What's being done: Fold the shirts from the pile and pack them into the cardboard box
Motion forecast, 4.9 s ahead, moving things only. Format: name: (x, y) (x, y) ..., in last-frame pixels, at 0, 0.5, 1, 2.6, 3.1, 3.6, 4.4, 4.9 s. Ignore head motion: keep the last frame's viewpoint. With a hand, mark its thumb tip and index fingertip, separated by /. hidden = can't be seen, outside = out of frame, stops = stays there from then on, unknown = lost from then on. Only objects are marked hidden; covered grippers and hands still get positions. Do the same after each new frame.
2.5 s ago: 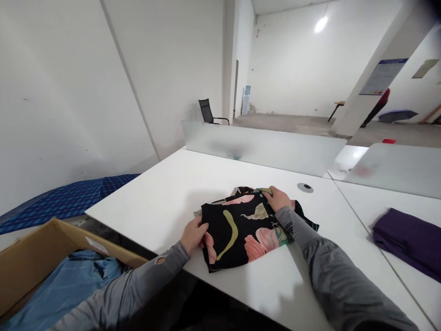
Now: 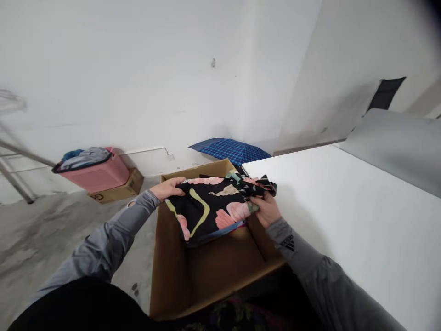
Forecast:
black floral shirt: (215, 204) (209, 210) (207, 206) hidden hidden hidden (395, 305) (395, 305)
left hand: (186, 195)/(185, 188) (200, 189)/(198, 185) (237, 193)/(236, 194) unknown

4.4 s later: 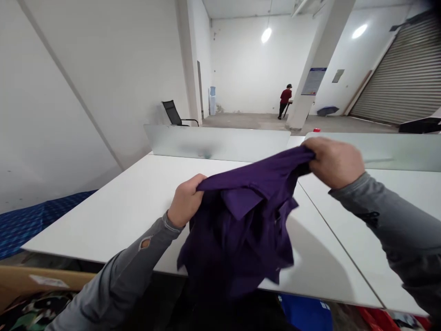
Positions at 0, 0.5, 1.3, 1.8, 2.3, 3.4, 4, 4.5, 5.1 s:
purple button-up shirt: (238, 225) (228, 215) (208, 230) (229, 239) hidden (223, 241) (227, 236) (229, 220) (224, 223)
left hand: (205, 186)/(210, 190) (199, 193)/(202, 195) (147, 227)/(148, 228) (234, 227)/(234, 214) unknown
right hand: (309, 158)/(300, 153) (242, 119)/(242, 116) (265, 193)/(263, 192) (268, 226)/(268, 227) (271, 230)/(273, 214) (347, 221)/(343, 217) (282, 204)/(280, 206) (263, 167)/(264, 164) (282, 259)/(275, 251)

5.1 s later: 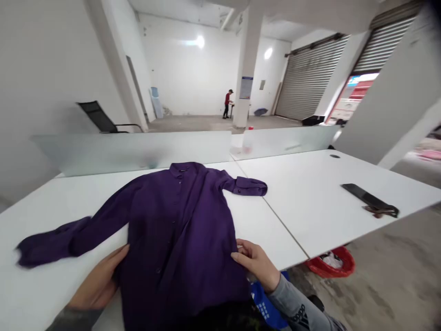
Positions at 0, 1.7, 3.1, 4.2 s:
purple button-up shirt: (181, 234) (187, 241) (194, 231) (192, 231)
right hand: (235, 254)/(231, 246) (235, 322)/(221, 328) (213, 177)/(217, 172) (215, 177)/(217, 172)

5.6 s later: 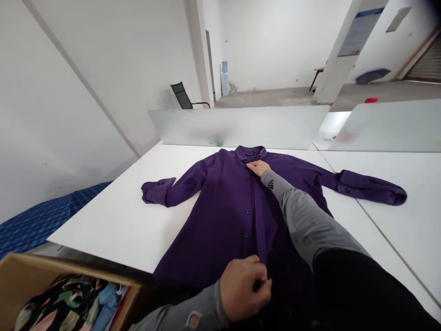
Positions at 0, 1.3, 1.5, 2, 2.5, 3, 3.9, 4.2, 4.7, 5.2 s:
purple button-up shirt: (248, 216) (264, 235) (264, 235) (269, 233) (269, 233) (267, 232) (266, 228) stops
left hand: (265, 283)/(259, 288) (191, 269)/(183, 261) (190, 280)/(183, 268) (251, 222)/(247, 217) (235, 198)/(236, 191) (254, 175)/(254, 169) (257, 162)/(258, 163) (249, 163)/(249, 164) (262, 175)/(263, 173) (261, 191)/(260, 188)
right hand: (249, 166)/(248, 165) (323, 237)/(329, 236) (284, 293)/(290, 296) (295, 305)/(288, 294) (295, 315)/(281, 297) (291, 329)/(269, 297) (303, 325)/(276, 306) (304, 328)/(277, 313) (301, 325)/(275, 306) outside

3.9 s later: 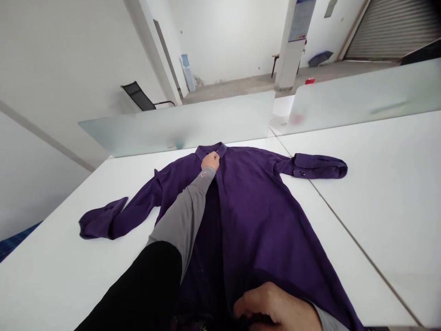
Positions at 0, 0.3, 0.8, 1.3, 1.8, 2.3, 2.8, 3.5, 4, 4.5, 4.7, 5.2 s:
purple button-up shirt: (227, 230) (227, 230) (229, 228) (225, 229) (217, 250) (210, 248) (213, 222) (215, 230) (211, 243) (213, 251) (210, 259) (216, 248)
left hand: (218, 158)/(219, 159) (210, 160)/(211, 161) (222, 171)/(225, 169) (220, 189)/(220, 186) (188, 282)/(200, 282) (170, 313)/(190, 317) outside outside outside outside outside/(199, 320) outside
right hand: outside/(233, 321) outside outside/(230, 323) outside outside (191, 225)/(193, 233) (204, 170)/(200, 159) (205, 184)/(205, 167) (212, 260)/(210, 240) (212, 309)/(211, 271) outside outside

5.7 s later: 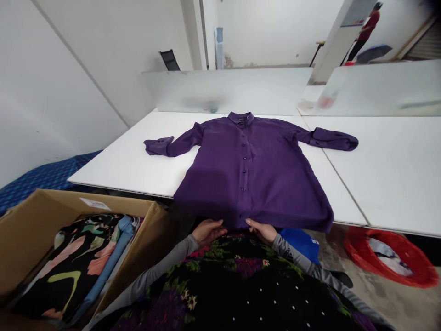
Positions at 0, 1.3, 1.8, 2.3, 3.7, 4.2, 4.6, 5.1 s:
right hand: (246, 220)/(245, 222) (242, 231)/(239, 231) (240, 225)/(237, 223) (264, 239)/(263, 244) unknown

